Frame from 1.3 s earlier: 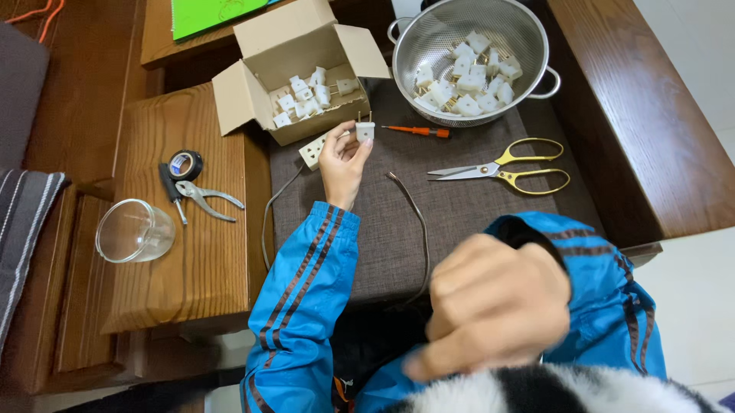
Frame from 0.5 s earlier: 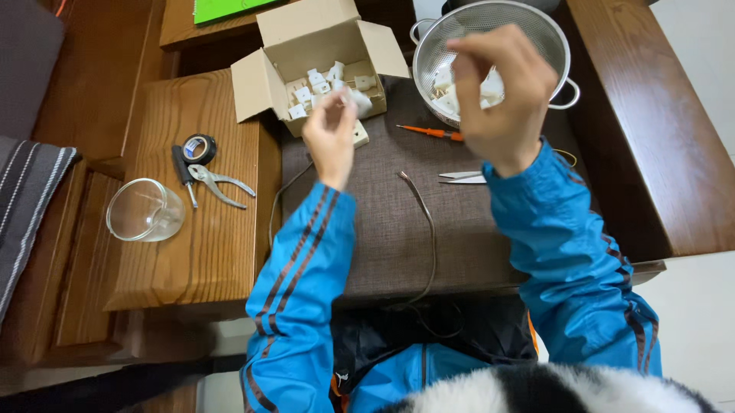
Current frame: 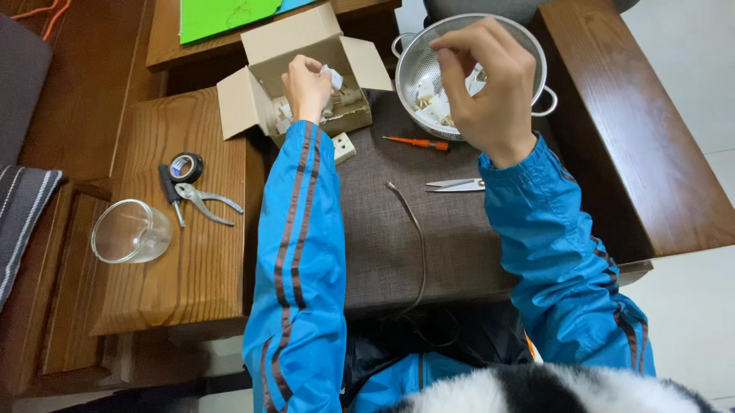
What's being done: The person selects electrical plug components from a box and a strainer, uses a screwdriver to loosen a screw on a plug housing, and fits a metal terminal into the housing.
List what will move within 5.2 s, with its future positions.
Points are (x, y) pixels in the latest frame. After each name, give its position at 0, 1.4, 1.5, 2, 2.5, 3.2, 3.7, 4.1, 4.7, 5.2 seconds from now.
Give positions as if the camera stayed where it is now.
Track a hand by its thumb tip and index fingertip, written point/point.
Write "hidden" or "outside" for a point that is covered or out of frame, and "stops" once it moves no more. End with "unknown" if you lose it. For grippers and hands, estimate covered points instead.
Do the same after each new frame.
left hand: (322, 72)/(322, 71) (429, 182)/(448, 129) (438, 187)/(459, 133) (431, 169)/(415, 90) (429, 115)/(407, 116) (310, 121)/(330, 124) (331, 97)/(352, 101) (335, 123)/(345, 136) (343, 125)/(359, 89) (345, 109)/(365, 118)
right hand: (444, 47)/(435, 48) (416, 73)/(370, 107) (420, 77)/(370, 114) (416, 79)/(370, 80) (453, 148)/(385, 91) (474, 41)/(512, 2) (452, 82)/(435, 102) (442, 88)/(430, 110) (416, 68)/(401, 95) (483, 57)/(465, 68)

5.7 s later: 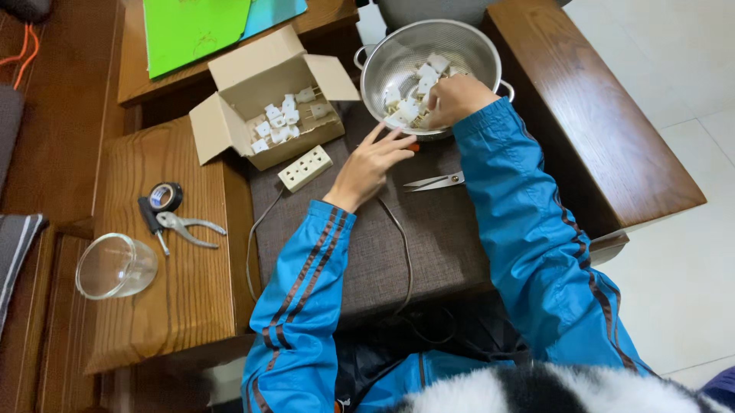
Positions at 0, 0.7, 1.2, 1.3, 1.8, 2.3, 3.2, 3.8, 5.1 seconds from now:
white two-pin plug: hidden hidden (403, 59) (379, 74) (341, 134) (340, 143) stops
left hand: (384, 156)/(413, 152) (362, 155)/(381, 150) (345, 155)/(365, 144) (341, 146)/(347, 128) (342, 141)/(336, 129) (352, 142)/(341, 135) (342, 144)/(335, 128) stops
right hand: (428, 126)/(432, 112) (427, 113)/(430, 104) (399, 67)/(399, 49) (377, 82)/(375, 61) (342, 130)/(342, 121) (345, 136)/(340, 127) (350, 130)/(344, 125) stops

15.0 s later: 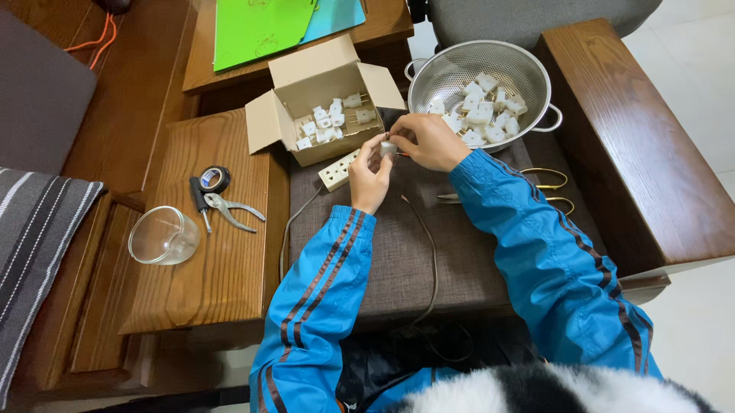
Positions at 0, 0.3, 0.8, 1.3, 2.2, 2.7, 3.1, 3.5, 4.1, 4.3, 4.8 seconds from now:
right hand: (394, 139)/(392, 134) (394, 138)/(392, 133) (461, 362)/(457, 360) (437, 376)/(411, 378) (439, 348)/(392, 360) (405, 365)/(402, 354) (402, 361)/(400, 351) (402, 363)/(402, 351) (412, 356)/(403, 353) stops

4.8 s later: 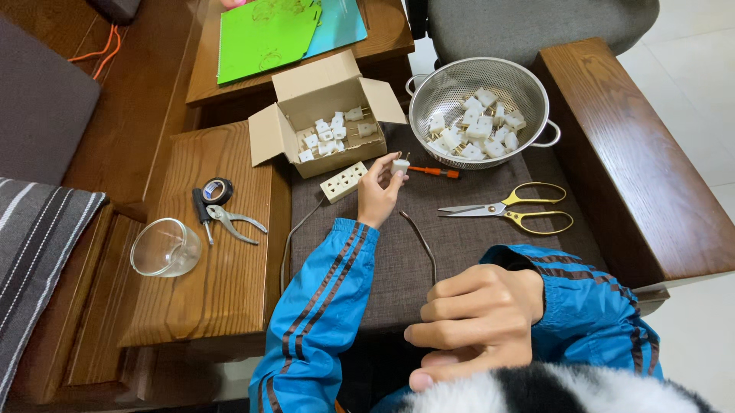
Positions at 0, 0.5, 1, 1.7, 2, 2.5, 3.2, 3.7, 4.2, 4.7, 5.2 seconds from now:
white two-pin plug: (400, 166) (401, 167) (401, 168) (392, 163) (376, 156) (375, 155) (368, 151) stops
orange screwdriver: (431, 171) (431, 171) (431, 171) (431, 171) (429, 171) (426, 172) (398, 128) (418, 139) (419, 133) (415, 138) (404, 154)
left hand: (401, 172)/(399, 155) (402, 172)/(399, 155) (401, 173)/(400, 155) (392, 169)/(389, 151) (379, 163)/(369, 145) (377, 160)/(366, 145) (371, 158)/(356, 138) (376, 158)/(359, 138) (375, 156)/(365, 137) (362, 149)/(365, 138) (359, 148)/(370, 147)
right hand: (420, 374)/(411, 371) (416, 374)/(410, 371) (418, 373)/(410, 370) (391, 265)/(361, 263) (387, 172)/(388, 171) (426, 177)/(427, 169) (408, 136)/(397, 126) (420, 138)/(416, 134) (421, 135)/(417, 128) (420, 136)/(415, 132) (411, 154)/(410, 149)

